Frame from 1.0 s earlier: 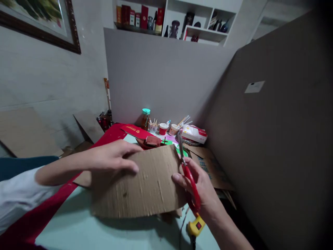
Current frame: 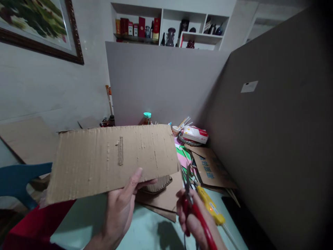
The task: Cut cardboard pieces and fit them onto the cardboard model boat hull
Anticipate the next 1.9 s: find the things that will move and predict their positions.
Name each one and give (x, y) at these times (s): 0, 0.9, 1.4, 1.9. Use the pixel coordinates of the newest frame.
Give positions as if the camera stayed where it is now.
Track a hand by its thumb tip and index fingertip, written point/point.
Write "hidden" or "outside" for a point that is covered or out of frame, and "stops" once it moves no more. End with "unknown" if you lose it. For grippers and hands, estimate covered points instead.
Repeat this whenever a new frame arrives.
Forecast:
red-handled scissors: (191, 190) (165, 210) stops
long cardboard sheet: (114, 161) (122, 170) (113, 178) (105, 186)
left hand: (149, 169)/(146, 170) (152, 176)/(147, 177) unknown

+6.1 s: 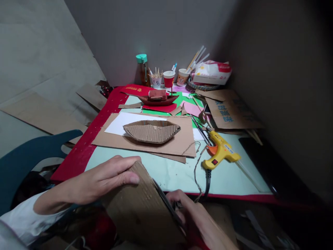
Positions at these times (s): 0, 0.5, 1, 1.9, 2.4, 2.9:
red-handled scissors: (177, 219) (188, 231) (180, 227) (198, 216) (129, 208) hidden
long cardboard sheet: (142, 212) (138, 218) (139, 216) (133, 212) (92, 188) (121, 173)
left hand: (141, 175)/(134, 183) (148, 182)/(140, 186) (151, 176)/(145, 178) (137, 181)/(135, 183) (89, 168)/(120, 134) (110, 154)/(118, 142)
right hand: (174, 246)/(167, 216) outside/(166, 205) (169, 241)/(158, 205) (180, 247)/(171, 206) (130, 224)/(114, 193) unknown

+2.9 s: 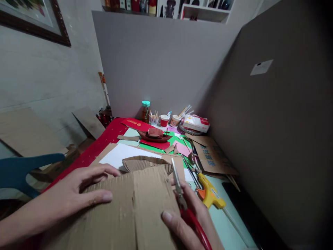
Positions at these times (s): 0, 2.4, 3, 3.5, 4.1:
red-handled scissors: hidden (234, 144) (226, 107) (206, 130) (184, 155)
long cardboard sheet: (120, 215) (181, 169) (162, 110) (150, 110) (159, 118)
small plain cardboard piece: hidden hidden hidden (134, 106) (147, 118)
left hand: (115, 191)/(120, 179) (134, 150)/(141, 140) (149, 126)/(146, 116) (147, 120)/(144, 107) (159, 130)/(154, 116)

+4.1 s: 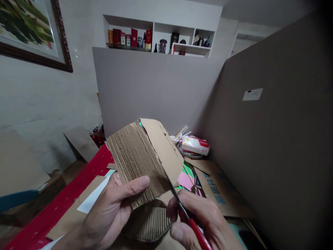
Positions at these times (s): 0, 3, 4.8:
red-handled scissors: (188, 219) (207, 240) outside
long cardboard sheet: (153, 156) (125, 173) outside
small plain cardboard piece: (136, 164) (201, 177) (201, 177)
left hand: (152, 178)/(147, 150) (165, 186)/(169, 189) outside
right hand: (166, 225)/(170, 224) (194, 211)/(193, 208) outside

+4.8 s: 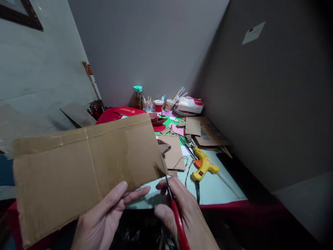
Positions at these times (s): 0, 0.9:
red-handled scissors: (172, 201) (171, 209)
long cardboard sheet: (88, 170) (83, 182)
left hand: (128, 182)/(141, 186) (142, 185)/(150, 192)
right hand: (152, 203)/(157, 195) (150, 213)/(154, 206)

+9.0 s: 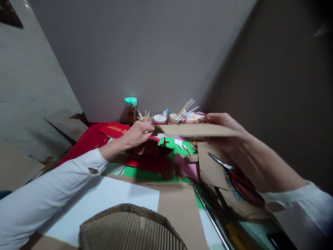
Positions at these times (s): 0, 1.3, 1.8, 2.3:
cardboard piece with a torn groove: (198, 130) (171, 153) (171, 156) (174, 145)
left hand: (157, 132)/(156, 136) (150, 139)/(156, 143) (150, 140)/(157, 146) (148, 126)/(151, 120)
right hand: (198, 120)/(196, 119) (184, 143)/(181, 137) (185, 146)/(181, 139) (192, 139)/(193, 131)

